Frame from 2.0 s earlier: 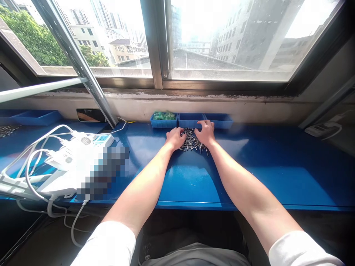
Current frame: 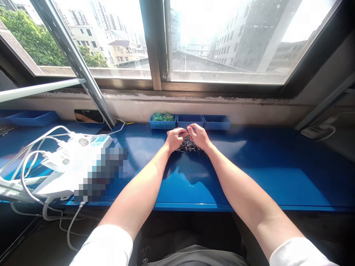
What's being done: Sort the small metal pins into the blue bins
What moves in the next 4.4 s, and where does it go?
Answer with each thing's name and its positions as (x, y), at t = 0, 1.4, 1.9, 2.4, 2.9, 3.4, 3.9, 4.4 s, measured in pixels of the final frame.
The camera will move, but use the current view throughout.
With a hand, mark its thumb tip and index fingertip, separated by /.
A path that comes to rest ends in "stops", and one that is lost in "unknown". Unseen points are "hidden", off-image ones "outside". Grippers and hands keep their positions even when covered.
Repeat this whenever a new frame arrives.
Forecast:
small metal pin: (187, 132) (199, 119) (202, 118) hidden hidden hidden hidden hidden
left hand: (186, 133)/(189, 133) (175, 132)/(176, 133) (179, 133)/(177, 134) (181, 134)/(177, 134) (184, 135)/(179, 134) (187, 138)/(182, 134) stops
right hand: (188, 128)/(188, 130) (195, 126)/(199, 120) (195, 127)/(201, 120) (199, 126)/(207, 118) (197, 132)/(200, 127) (189, 137)/(190, 137) (191, 135)/(192, 137) (191, 134)/(190, 137)

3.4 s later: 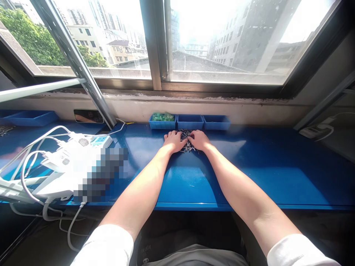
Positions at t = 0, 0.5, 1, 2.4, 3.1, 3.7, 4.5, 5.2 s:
left hand: (187, 138)/(182, 134) (187, 139)/(183, 135) (188, 139)/(182, 135) (183, 131)/(181, 124) (183, 134)/(180, 131) (184, 135)/(182, 133) (185, 133)/(182, 130) (190, 141)/(187, 135)
right hand: (189, 137)/(190, 137) (191, 135)/(192, 137) (191, 134)/(190, 137) (191, 129)/(190, 128) (192, 133)/(197, 122) (192, 133)/(197, 120) (191, 136)/(192, 136) (190, 137)/(189, 138)

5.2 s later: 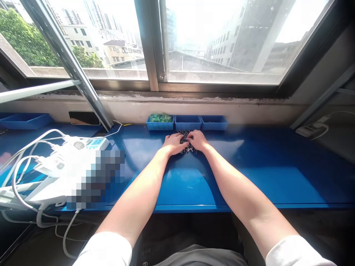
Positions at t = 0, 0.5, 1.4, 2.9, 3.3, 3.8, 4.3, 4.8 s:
left hand: (188, 142)/(185, 136) (186, 138)/(185, 134) (181, 132)/(184, 135) (182, 135)/(180, 135) (183, 136)/(180, 136) stops
right hand: (187, 138)/(187, 139) (188, 136)/(188, 139) (186, 130)/(184, 132) (191, 133)/(195, 121) (190, 135)/(195, 122) (187, 138)/(188, 135) (187, 137)/(185, 138) (187, 132)/(184, 134)

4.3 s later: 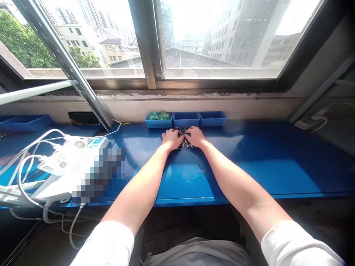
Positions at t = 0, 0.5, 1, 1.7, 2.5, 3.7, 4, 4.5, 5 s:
left hand: (184, 135)/(180, 134) (183, 133)/(181, 131) (182, 132)/(185, 130) (179, 130)/(184, 131) (176, 129)/(177, 127) (179, 132)/(178, 131) (181, 134)/(179, 132) (183, 134)/(181, 134) (183, 135)/(181, 134)
right hand: (185, 134)/(184, 134) (185, 129)/(182, 131) (185, 129)/(183, 129) (186, 129)/(183, 129) (186, 132)/(191, 118) (185, 129)/(192, 118) (191, 129)/(191, 127) (188, 133)/(189, 132) (189, 135)/(187, 134)

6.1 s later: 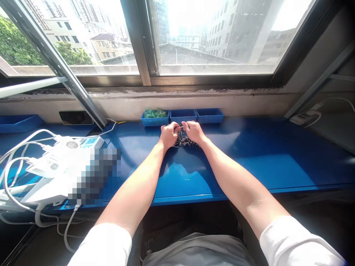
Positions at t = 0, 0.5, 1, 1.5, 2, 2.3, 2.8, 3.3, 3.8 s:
small metal pin: (181, 126) (188, 117) hidden hidden hidden hidden hidden hidden hidden
left hand: (178, 128)/(181, 127) (177, 127)/(174, 123) (176, 130)/(175, 128) (178, 132)/(177, 132) (179, 132)/(178, 133) (179, 131)/(178, 132) (179, 131)/(178, 131) (180, 130)/(182, 129) (176, 129)/(179, 130)
right hand: (183, 122)/(184, 130) (189, 120)/(189, 117) (193, 126)/(198, 114) (181, 133)/(183, 130) (184, 133)/(182, 132) (187, 133)/(186, 131) (185, 133)/(185, 134) (181, 126)/(182, 127) (191, 125)/(196, 115)

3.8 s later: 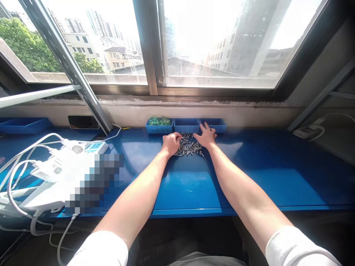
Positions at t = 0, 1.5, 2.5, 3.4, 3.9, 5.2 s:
small metal pin: hidden (184, 135) (194, 124) hidden hidden hidden
right hand: (194, 134)/(200, 125) (187, 137)/(186, 137) (196, 131)/(195, 126) (187, 140)/(187, 136) (185, 141)/(185, 142) (189, 130)/(186, 137)

